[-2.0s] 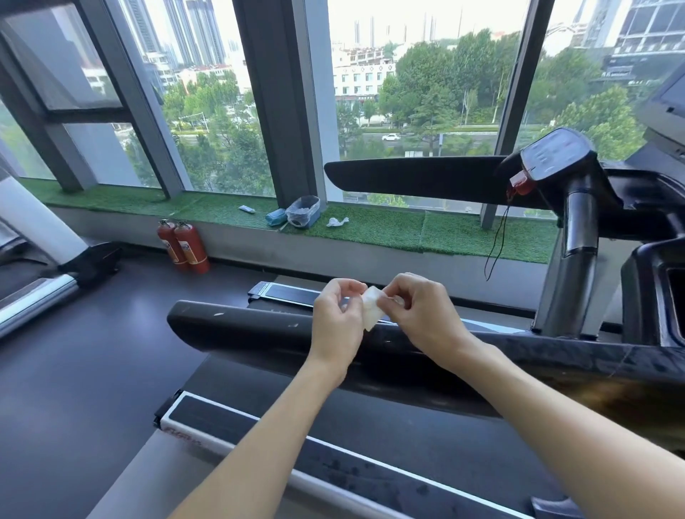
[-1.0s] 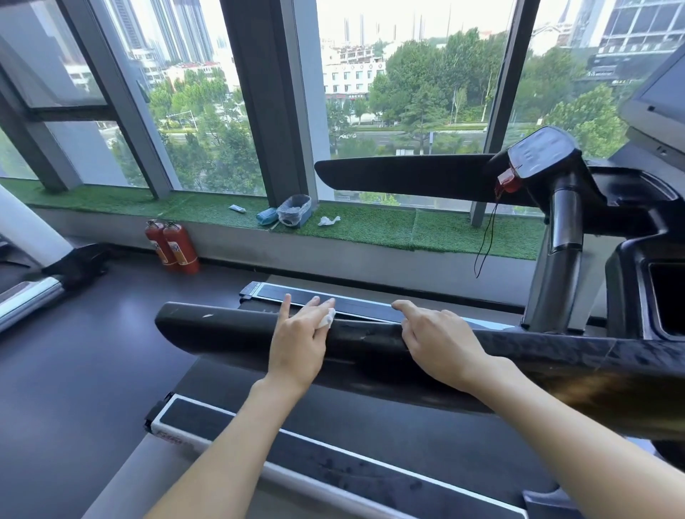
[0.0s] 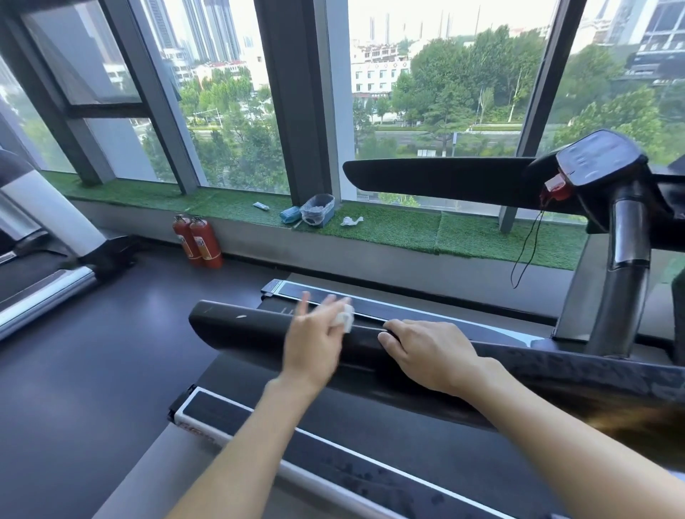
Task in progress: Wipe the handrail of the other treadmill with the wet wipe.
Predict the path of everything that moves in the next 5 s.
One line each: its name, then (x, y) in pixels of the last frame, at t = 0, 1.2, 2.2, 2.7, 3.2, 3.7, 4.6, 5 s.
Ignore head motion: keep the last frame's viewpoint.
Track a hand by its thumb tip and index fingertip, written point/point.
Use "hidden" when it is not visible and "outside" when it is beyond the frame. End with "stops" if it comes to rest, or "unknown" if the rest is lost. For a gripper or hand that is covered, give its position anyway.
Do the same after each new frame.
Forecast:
white wet wipe: (344, 318) (308, 317) (292, 312) (293, 317) (290, 317) (294, 322) (279, 314) (267, 313)
left hand: (335, 314)/(349, 309) (300, 314)/(313, 298) (282, 310)/(294, 298) (290, 311)/(300, 298) (287, 313)/(295, 301) (290, 325)/(300, 309) (275, 314)/(285, 298) (264, 317)/(272, 301)
right hand: (383, 331)/(394, 342) (369, 333)/(370, 328) (333, 327)/(336, 321) (320, 325)/(322, 314) (308, 326)/(321, 320) (304, 329)/(326, 329) (283, 319)/(295, 315) (282, 320)/(296, 317)

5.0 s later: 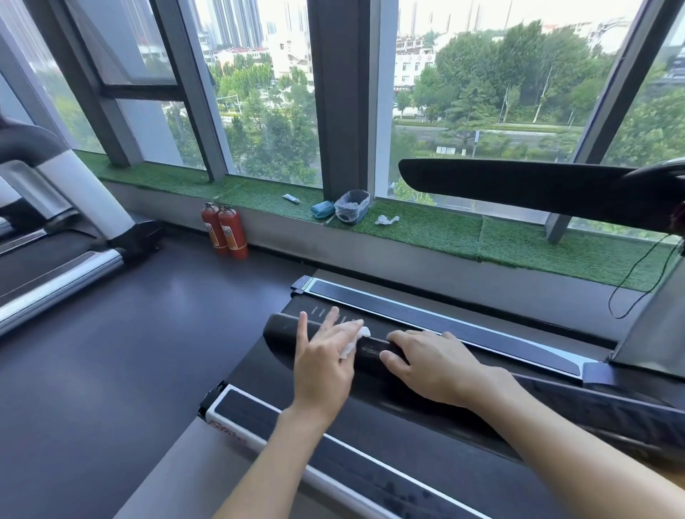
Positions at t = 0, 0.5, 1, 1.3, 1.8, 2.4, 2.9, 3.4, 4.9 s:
white wet wipe: (358, 336) (336, 328) (305, 318) (325, 324) (292, 315) (289, 321) (291, 315) (291, 298) outside
left hand: (354, 340)/(363, 323) (325, 331)/(337, 315) (298, 314)/(309, 303) (314, 321)/(327, 308) (285, 313)/(295, 301) (286, 321)/(292, 310) (283, 313)/(290, 303) (288, 300)/(290, 280) outside
right hand: (381, 348)/(389, 342) (371, 350)/(375, 337) (359, 352)/(359, 325) (357, 351)/(358, 327) (338, 348)/(342, 318) (336, 348)/(344, 321) (337, 349)/(347, 323) (337, 329)/(347, 306) outside

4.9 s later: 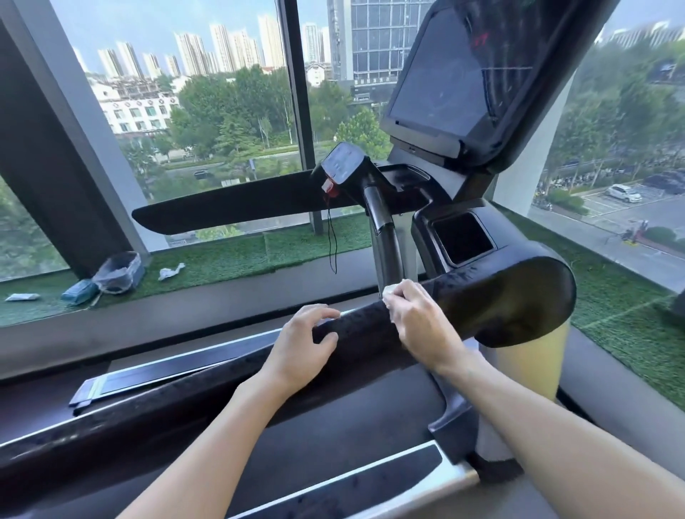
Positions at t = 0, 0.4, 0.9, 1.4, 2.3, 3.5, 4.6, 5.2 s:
white wet wipe: (391, 293) (369, 302) (346, 311) (342, 315) (430, 293) (288, 335) (237, 353) (434, 291)
left hand: (332, 336)/(340, 317) (299, 343)/(303, 329) (253, 373)/(255, 355) (232, 373)/(240, 357) (333, 326)/(343, 317) (194, 390)/(194, 376) (133, 413)/(136, 386) (301, 346)/(305, 327)
right hand: (409, 310)/(394, 309) (375, 316)/(364, 318) (344, 329)/(337, 323) (342, 328)/(333, 325) (430, 296)/(425, 289) (298, 346)/(286, 339) (253, 372)/(234, 363) (439, 292)/(436, 286)

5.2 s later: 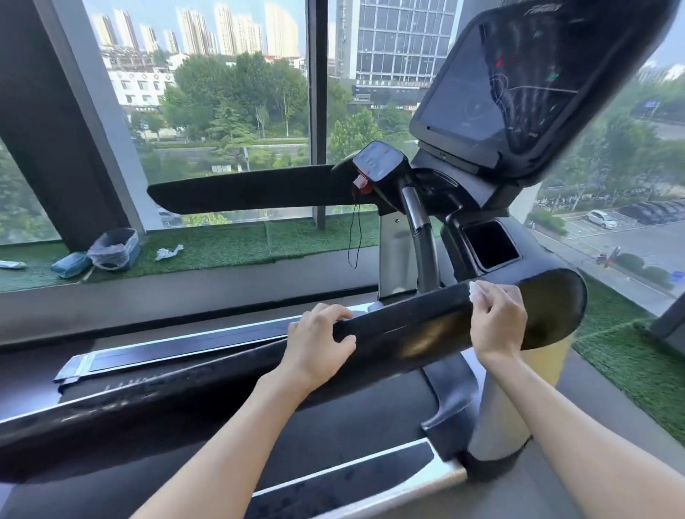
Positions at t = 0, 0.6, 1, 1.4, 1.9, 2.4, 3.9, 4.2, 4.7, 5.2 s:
white wet wipe: (474, 291) (401, 297) (273, 351) (243, 352) (179, 371) (130, 384) (59, 264) (150, 218) (247, 180) (389, 287)
left hand: (351, 333)/(354, 314) (323, 342)/(324, 317) (249, 368)/(256, 342) (159, 396)/(148, 371) (83, 428)/(63, 396) (15, 465)/outside (27, 266)/(50, 262) (138, 209)/(135, 216) (246, 186)/(235, 178) (372, 292)/(388, 295)
right hand: (480, 292)/(475, 287) (401, 311)/(396, 302) (284, 353)/(274, 350) (246, 361)/(241, 361) (184, 381)/(175, 381) (133, 396)/(124, 393) (103, 250)/(88, 250) (179, 218)/(171, 214) (273, 215)/(271, 218) (395, 294)/(427, 290)

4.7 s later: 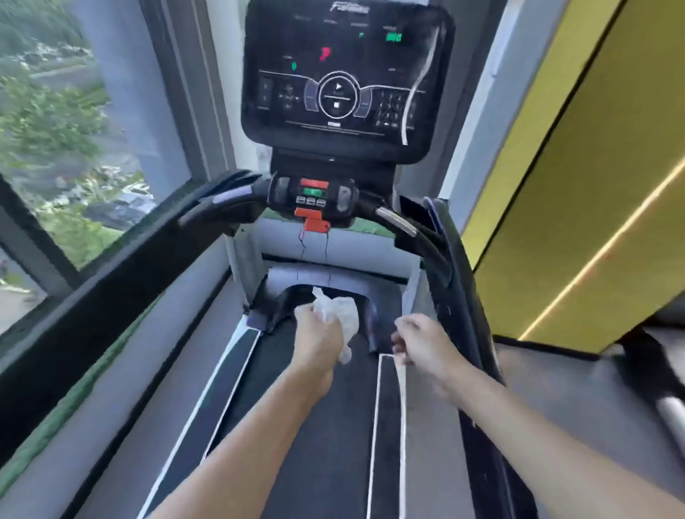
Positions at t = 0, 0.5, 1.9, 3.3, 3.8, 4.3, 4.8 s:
white wet wipe: (338, 318) (417, 292) (442, 292) (450, 295) (445, 313) (440, 308) (456, 309)
left hand: (325, 325)/(328, 328) (414, 305)/(420, 296) (455, 302)/(446, 290) (459, 310)/(455, 294) (456, 323)/(452, 310) (450, 310)/(448, 304) (464, 324)/(460, 308)
right hand: (402, 322)/(392, 326) (460, 292)/(464, 274) (456, 287)/(464, 271) (459, 310)/(468, 291) (459, 311)/(467, 290) (464, 312)/(470, 294) (468, 331)/(473, 311)

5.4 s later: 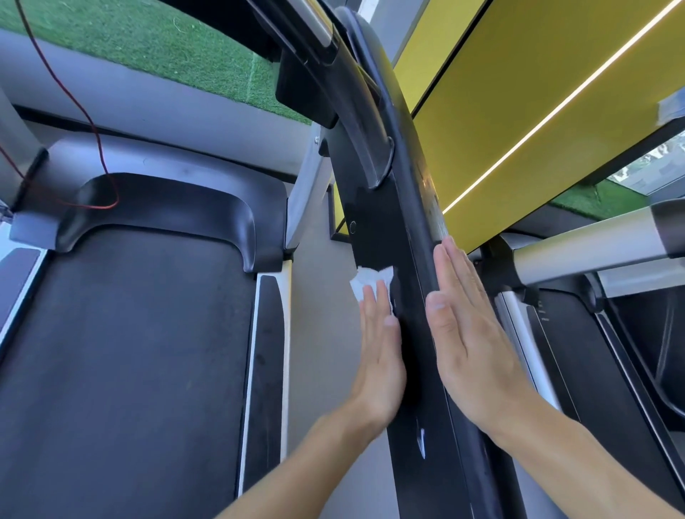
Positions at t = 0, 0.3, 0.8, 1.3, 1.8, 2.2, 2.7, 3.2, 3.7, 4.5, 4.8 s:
white wet wipe: (371, 284) (374, 286) (400, 262) (391, 287) (379, 316) (399, 275) (415, 342) (380, 324) (420, 383) (413, 372) (407, 395)
left hand: (397, 311)/(381, 278) (405, 316)/(386, 281) (419, 302)/(402, 260) (418, 330)/(400, 288) (403, 344)/(382, 308) (422, 308)/(400, 266) (445, 398)/(426, 340) (411, 350)/(401, 319) (454, 449)/(427, 380) (443, 427)/(419, 368) (439, 455)/(414, 391)
right hand: (435, 296)/(438, 238) (437, 295)/(437, 236) (458, 358)/(457, 292) (453, 359)/(455, 292) (455, 360)/(457, 289) (454, 348)/(455, 287) (476, 424)/(469, 335) (477, 424)/(468, 331) (491, 485)/(476, 373) (490, 480)/(476, 373) (491, 485)/(476, 373)

